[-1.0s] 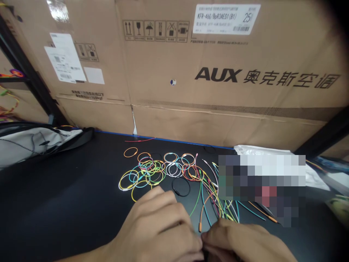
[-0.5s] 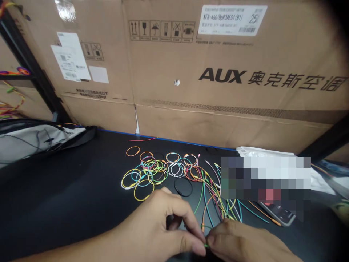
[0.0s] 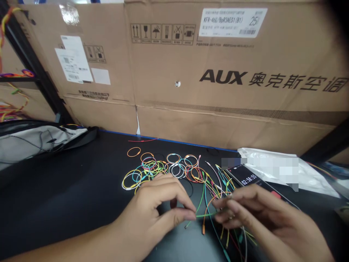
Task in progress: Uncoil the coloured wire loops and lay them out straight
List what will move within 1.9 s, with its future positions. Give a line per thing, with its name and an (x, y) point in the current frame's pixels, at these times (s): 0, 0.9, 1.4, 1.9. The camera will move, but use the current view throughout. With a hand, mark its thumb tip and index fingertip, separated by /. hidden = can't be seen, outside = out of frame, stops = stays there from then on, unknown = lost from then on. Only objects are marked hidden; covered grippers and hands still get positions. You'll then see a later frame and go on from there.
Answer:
green wire loop: (206, 215) (211, 211) (216, 197) (258, 178)
left hand: (198, 212)/(193, 220) (185, 208)/(198, 211) (184, 197)/(186, 201) (175, 197)/(183, 197)
right hand: (227, 197)/(227, 200) (224, 194)/(227, 204) (248, 176)/(246, 176) (264, 174)/(256, 173)

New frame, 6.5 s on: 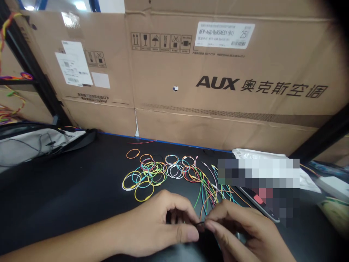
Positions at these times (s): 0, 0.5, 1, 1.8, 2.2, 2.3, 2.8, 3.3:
black wire loop: (201, 227) (197, 234) (200, 204) (213, 189) (213, 187) hidden hidden hidden
white wire loop: (174, 172) (174, 172) (174, 172) (173, 176) (171, 179) (169, 186) (208, 223) (203, 210)
left hand: (205, 243)/(199, 236) (211, 258)/(186, 236) (189, 195)/(177, 199) (167, 184)/(171, 189) (164, 179)/(175, 190) (161, 177)/(176, 186) (200, 227)/(198, 233) (199, 235)/(202, 237)

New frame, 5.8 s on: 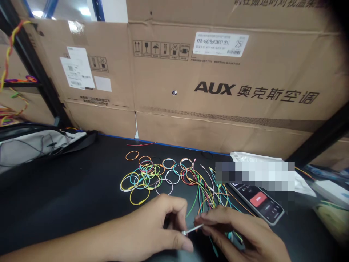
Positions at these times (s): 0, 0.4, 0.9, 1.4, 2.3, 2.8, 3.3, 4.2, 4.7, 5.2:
white wire loop: (193, 229) (195, 228) (194, 226) (191, 231) (215, 189) (212, 193) hidden hidden hidden hidden
white wire loop: (172, 177) (172, 177) (172, 177) (172, 177) (172, 177) (166, 176) (182, 184) (198, 215) (208, 214) (217, 197)
teal wire loop: (176, 170) (176, 170) (176, 170) (176, 170) (176, 170) (176, 170) (176, 170) (176, 170) (176, 180) (175, 191)
left hand: (195, 260)/(181, 236) (199, 251)/(184, 232) (202, 249)/(182, 228) (202, 242)/(182, 223) (165, 182)/(164, 180) (164, 181)/(163, 184) (174, 179)/(174, 184) (202, 214)/(201, 218) (198, 215)/(193, 217) (178, 203)/(178, 190)

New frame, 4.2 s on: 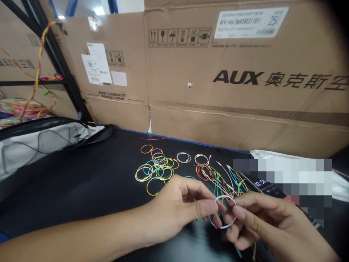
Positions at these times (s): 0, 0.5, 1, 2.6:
white wire loop: (224, 212) (235, 211) (240, 196) hidden
teal wire loop: (189, 180) (191, 183) (192, 185) (227, 243)
left hand: (230, 210)/(225, 215) (226, 211)/(215, 213) (195, 198)/(194, 184) (239, 252)/(215, 237)
right hand: (228, 207)/(224, 215) (227, 210)/(226, 217) (239, 188)/(237, 185) (219, 234)/(230, 243)

